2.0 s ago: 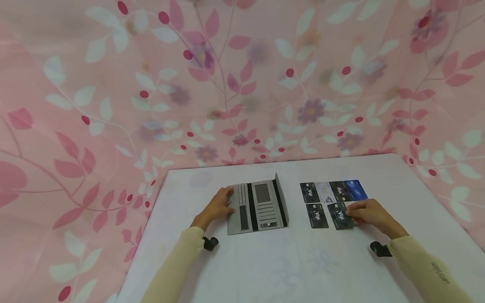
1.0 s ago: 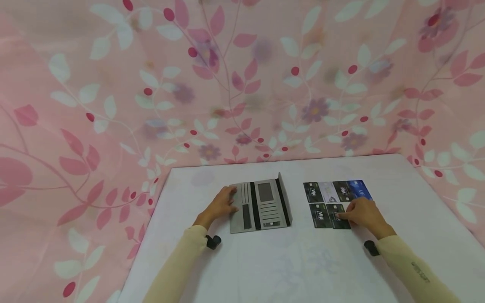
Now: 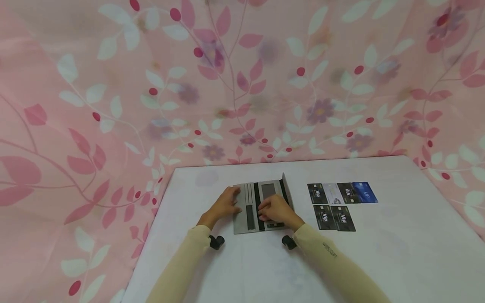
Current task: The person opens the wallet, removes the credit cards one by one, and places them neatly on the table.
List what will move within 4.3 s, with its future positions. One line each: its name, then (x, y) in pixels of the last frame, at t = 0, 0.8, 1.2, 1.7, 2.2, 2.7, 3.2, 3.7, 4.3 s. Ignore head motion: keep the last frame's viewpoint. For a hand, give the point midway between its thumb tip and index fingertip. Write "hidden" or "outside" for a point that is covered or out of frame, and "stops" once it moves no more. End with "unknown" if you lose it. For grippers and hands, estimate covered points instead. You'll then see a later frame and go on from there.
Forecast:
right hand: (258, 211) (251, 209) (253, 208) (251, 208) (251, 210) (250, 210) (251, 209) (257, 208) (266, 206)

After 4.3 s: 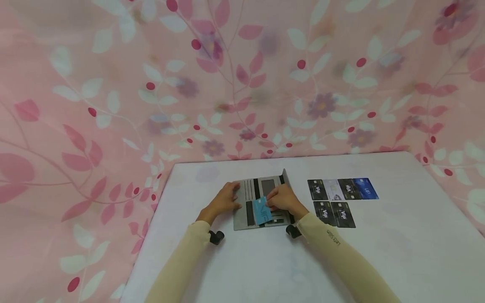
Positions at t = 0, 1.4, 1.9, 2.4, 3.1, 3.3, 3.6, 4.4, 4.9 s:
light blue card: (262, 210) (360, 209) (361, 215) stops
right hand: (266, 203) (365, 200) (367, 209) (361, 210) (266, 198) (255, 208) (253, 209) stops

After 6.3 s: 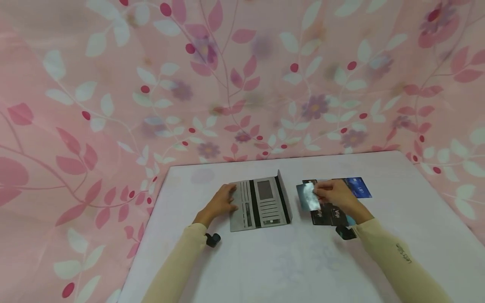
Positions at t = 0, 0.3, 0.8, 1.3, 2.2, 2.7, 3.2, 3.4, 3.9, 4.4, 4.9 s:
plain black card: (308, 197) (347, 200) (376, 213) (373, 213) stops
right hand: (314, 191) (352, 193) (385, 208) (379, 210) (272, 192) (249, 210) (249, 209) (248, 210) (247, 204) (246, 204) (244, 207)

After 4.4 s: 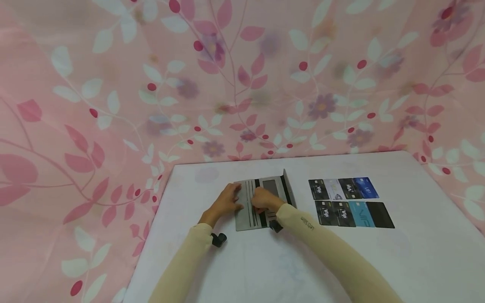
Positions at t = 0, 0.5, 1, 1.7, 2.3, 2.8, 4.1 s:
black VIP card: (254, 215) (254, 214) (255, 213) (274, 202) (338, 182) (384, 192) hidden
right hand: (252, 203) (250, 206) (250, 210) (278, 194) (343, 174) (393, 186) (367, 191)

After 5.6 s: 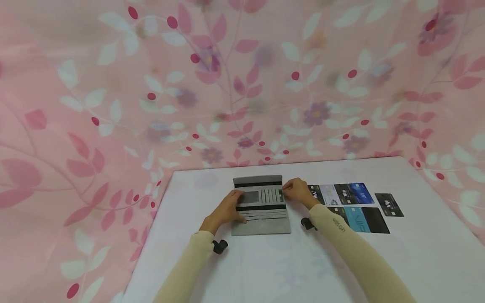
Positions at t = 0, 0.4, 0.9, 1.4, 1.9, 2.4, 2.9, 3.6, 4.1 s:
black VIP card: (281, 195) (282, 195) (281, 194) (281, 194) (284, 193) (286, 195) (288, 192) (323, 174) (327, 175)
right hand: (283, 191) (280, 191) (280, 193) (285, 187) (286, 187) (289, 190) (292, 186) (333, 168) (336, 170)

